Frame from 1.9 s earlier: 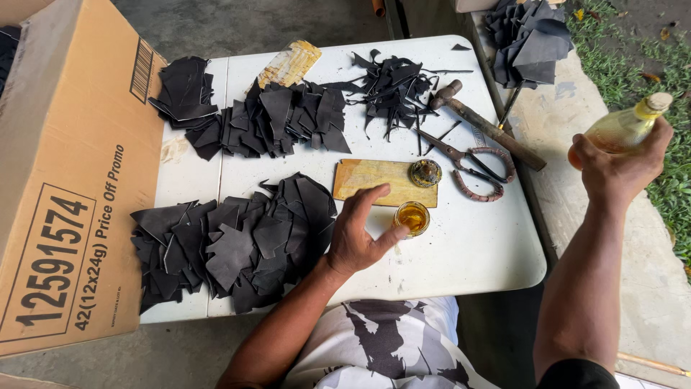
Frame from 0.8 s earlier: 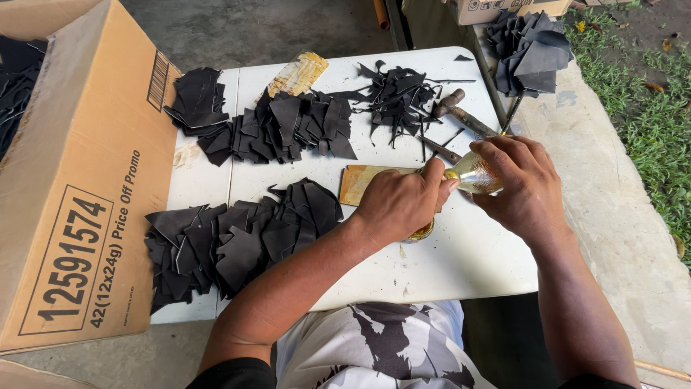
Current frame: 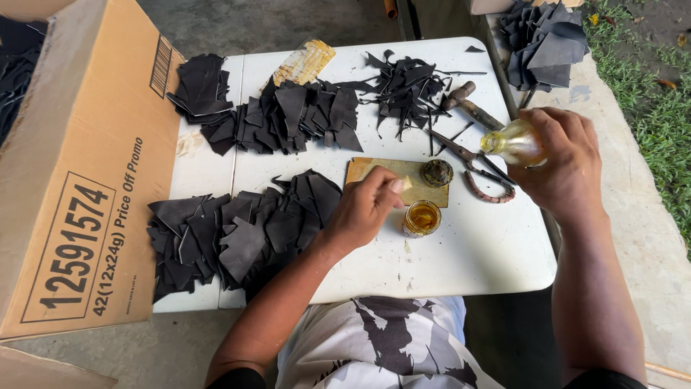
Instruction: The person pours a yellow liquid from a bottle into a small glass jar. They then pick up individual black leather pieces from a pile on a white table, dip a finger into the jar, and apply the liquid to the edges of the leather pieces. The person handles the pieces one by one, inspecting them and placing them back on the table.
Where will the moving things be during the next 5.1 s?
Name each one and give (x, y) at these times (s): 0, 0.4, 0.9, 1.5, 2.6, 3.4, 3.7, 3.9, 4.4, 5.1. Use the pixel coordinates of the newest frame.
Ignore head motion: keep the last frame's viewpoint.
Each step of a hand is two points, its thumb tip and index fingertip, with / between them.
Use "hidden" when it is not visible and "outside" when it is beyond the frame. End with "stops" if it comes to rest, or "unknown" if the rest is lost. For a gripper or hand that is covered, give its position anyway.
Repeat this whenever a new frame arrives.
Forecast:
bottle cork: (403, 185) (392, 193) (383, 196) (386, 192) (415, 198) (416, 198) stops
left hand: (400, 185)/(396, 188) (393, 201)/(384, 186) (380, 204)/(380, 190) (384, 202)/(381, 190) (409, 212)/(403, 200) (410, 213)/(405, 199) stops
right hand: (515, 158)/(524, 118) (492, 153)/(474, 133) (480, 171)/(457, 153) (480, 175)/(458, 156) (481, 169)/(459, 152) (476, 165)/(457, 145) (477, 164)/(457, 146) (477, 163)/(458, 146) (478, 165)/(461, 147) (481, 167)/(464, 147)

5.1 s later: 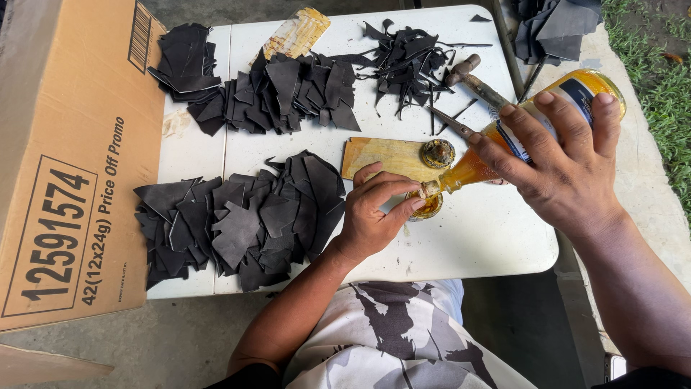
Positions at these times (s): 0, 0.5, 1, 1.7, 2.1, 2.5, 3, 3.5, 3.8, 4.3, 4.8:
glass bottle of yellow liquid: (532, 129) (526, 132) (521, 137) (568, 110) (579, 103) (513, 141) (504, 81) (502, 81) (499, 84) (516, 77) (509, 86)
bottle cork: (430, 188) (430, 187) (428, 185) (457, 162) (461, 158) (491, 148) (541, 34) (533, 39) (532, 44) (551, 35) (545, 42)
left hand: (421, 204)/(416, 191) (432, 199)/(428, 188) (431, 193)/(427, 183) (413, 231)/(391, 178) (415, 231)/(394, 180) (414, 232)/(393, 183) (411, 231)/(392, 184) (399, 226)/(384, 183) (384, 213)/(369, 176) (346, 216)/(338, 195) (371, 204)/(364, 170)
right hand: (496, 156)/(480, 135) (488, 159)/(470, 136) (483, 160)/(468, 146) (551, 136)/(524, 113) (557, 141)/(535, 113) (492, 160)/(514, 110) (472, 96)/(515, 57) (471, 97)/(519, 63) (467, 100)/(513, 69) (484, 91)/(535, 59) (544, 122)/(579, 104)

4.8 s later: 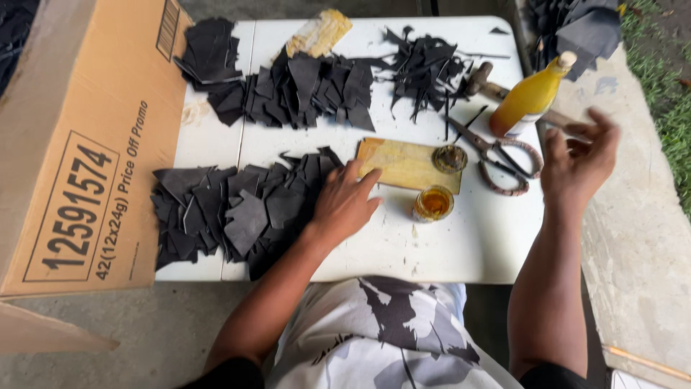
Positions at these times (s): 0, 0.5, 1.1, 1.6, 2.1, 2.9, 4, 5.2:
small glass jar: (433, 204) (433, 204) (453, 192) (454, 183) (454, 183) (454, 183) (457, 171) (459, 170)
flat wooden board: (409, 166) (413, 153) stops
round crusted jar lid: (449, 159) (448, 145) (457, 142) stops
pile of black leather pieces: (248, 214) (248, 214) (251, 212) (246, 215) (253, 202) (275, 148) (289, 148) (289, 148)
small black leather piece: hidden hidden hidden hidden hidden (185, 205) (232, 176) (232, 176)
left hand: (381, 201)/(376, 167) (406, 178)/(401, 152) (358, 194)/(351, 165) (257, 255)/(208, 193) (250, 253)/(220, 188) (208, 215)/(181, 199) (358, 152)/(348, 143) (394, 203)/(394, 164)
right hand: (552, 131)/(587, 114) (461, 162)/(454, 135) (430, 212)/(471, 158) (413, 257)/(435, 220) (292, 260)/(279, 209) (318, 217)/(310, 170) (440, 194)/(475, 142) (465, 204)/(469, 161)

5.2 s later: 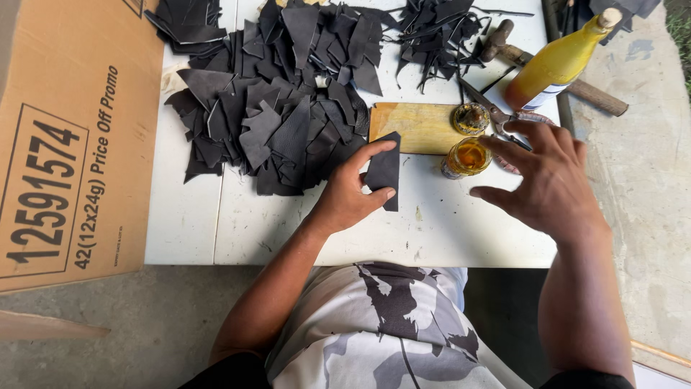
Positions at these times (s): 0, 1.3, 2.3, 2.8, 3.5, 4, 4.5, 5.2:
angular black leather piece: (384, 170) (417, 197) (417, 190) (416, 193) (410, 184) (412, 176) (412, 170) (415, 186)
left hand: (391, 193)/(393, 147) (409, 207)/(422, 167) (405, 199)/(421, 164) (404, 201)/(421, 164) (401, 204)/(411, 163) (402, 205)/(414, 156) (404, 199)/(414, 151) (400, 214)/(420, 164)
right hand: (472, 195)/(481, 144) (470, 247)/(461, 189) (423, 248)/(418, 209) (432, 225)/(433, 186) (477, 182)/(478, 158) (464, 196)/(471, 165) (430, 233)/(415, 213) (447, 201)/(432, 173)

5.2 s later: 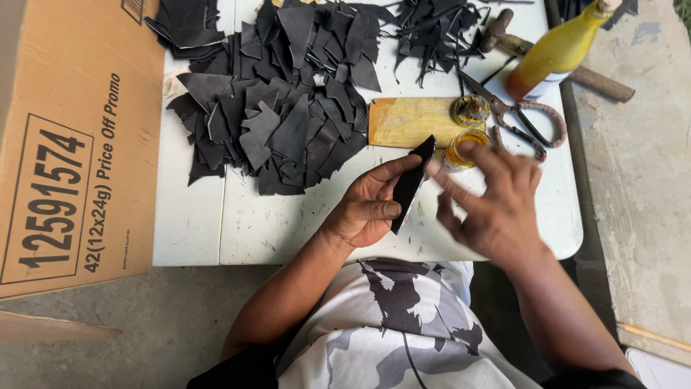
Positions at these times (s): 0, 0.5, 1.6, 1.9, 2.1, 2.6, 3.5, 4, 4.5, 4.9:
angular black leather piece: (411, 184) (416, 191) (401, 173) (392, 172) (392, 175) (402, 193) (392, 205) (384, 205) stops
tapered black leather piece: hidden hidden hidden hidden hidden hidden hidden (341, 152) (345, 132) (347, 188)
left hand: (396, 212)/(416, 161) (397, 218)/(420, 169) (397, 197)/(405, 152) (387, 184)/(394, 154) (389, 189)/(393, 158) (389, 204)/(401, 172) (370, 214)/(385, 213) (331, 171)/(321, 154) (339, 157)/(321, 120) (342, 177)/(343, 156)
right hand: (444, 198)/(427, 170) (454, 187)/(443, 151) (452, 198)/(441, 170) (482, 190)/(497, 160) (485, 192)/(501, 159) (445, 200)/(428, 166) (489, 187)/(502, 147) (452, 182)/(459, 152) (451, 181)/(465, 154) (471, 183)/(477, 145)

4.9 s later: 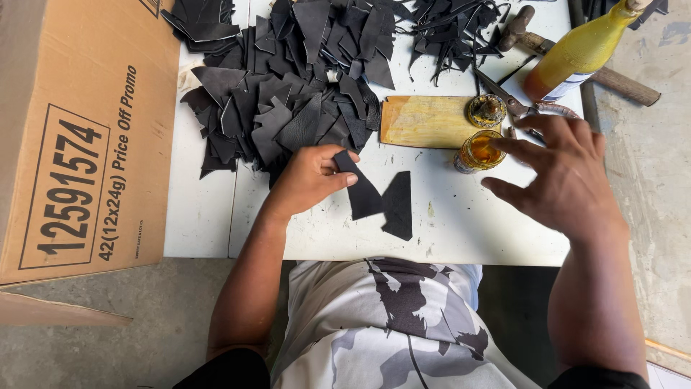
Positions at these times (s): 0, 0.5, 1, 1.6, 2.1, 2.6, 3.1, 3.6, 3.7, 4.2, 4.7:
tapered black leather piece: (360, 188) (354, 179) (355, 181) (361, 174) (363, 181) (367, 164) (423, 194) (419, 193) (420, 194) (418, 192) (424, 181)
left hand: (355, 177)/(357, 155) (343, 156)/(318, 111) (393, 210)/(383, 191) (379, 225)/(377, 190) (359, 196)/(351, 159) (365, 173)/(364, 164) (412, 198)/(424, 167) (407, 196)/(423, 165) (407, 196)/(422, 165) (408, 190)/(419, 168) (408, 211)/(429, 160)
right hand: (486, 187)/(495, 148) (497, 208)/(496, 173) (522, 190)/(541, 157) (510, 193)/(511, 162) (547, 195)/(561, 168) (488, 208)/(504, 172) (468, 232)/(457, 182) (446, 237)/(443, 188) (446, 238)/(441, 190) (427, 260)/(416, 220) (439, 228)/(434, 192)

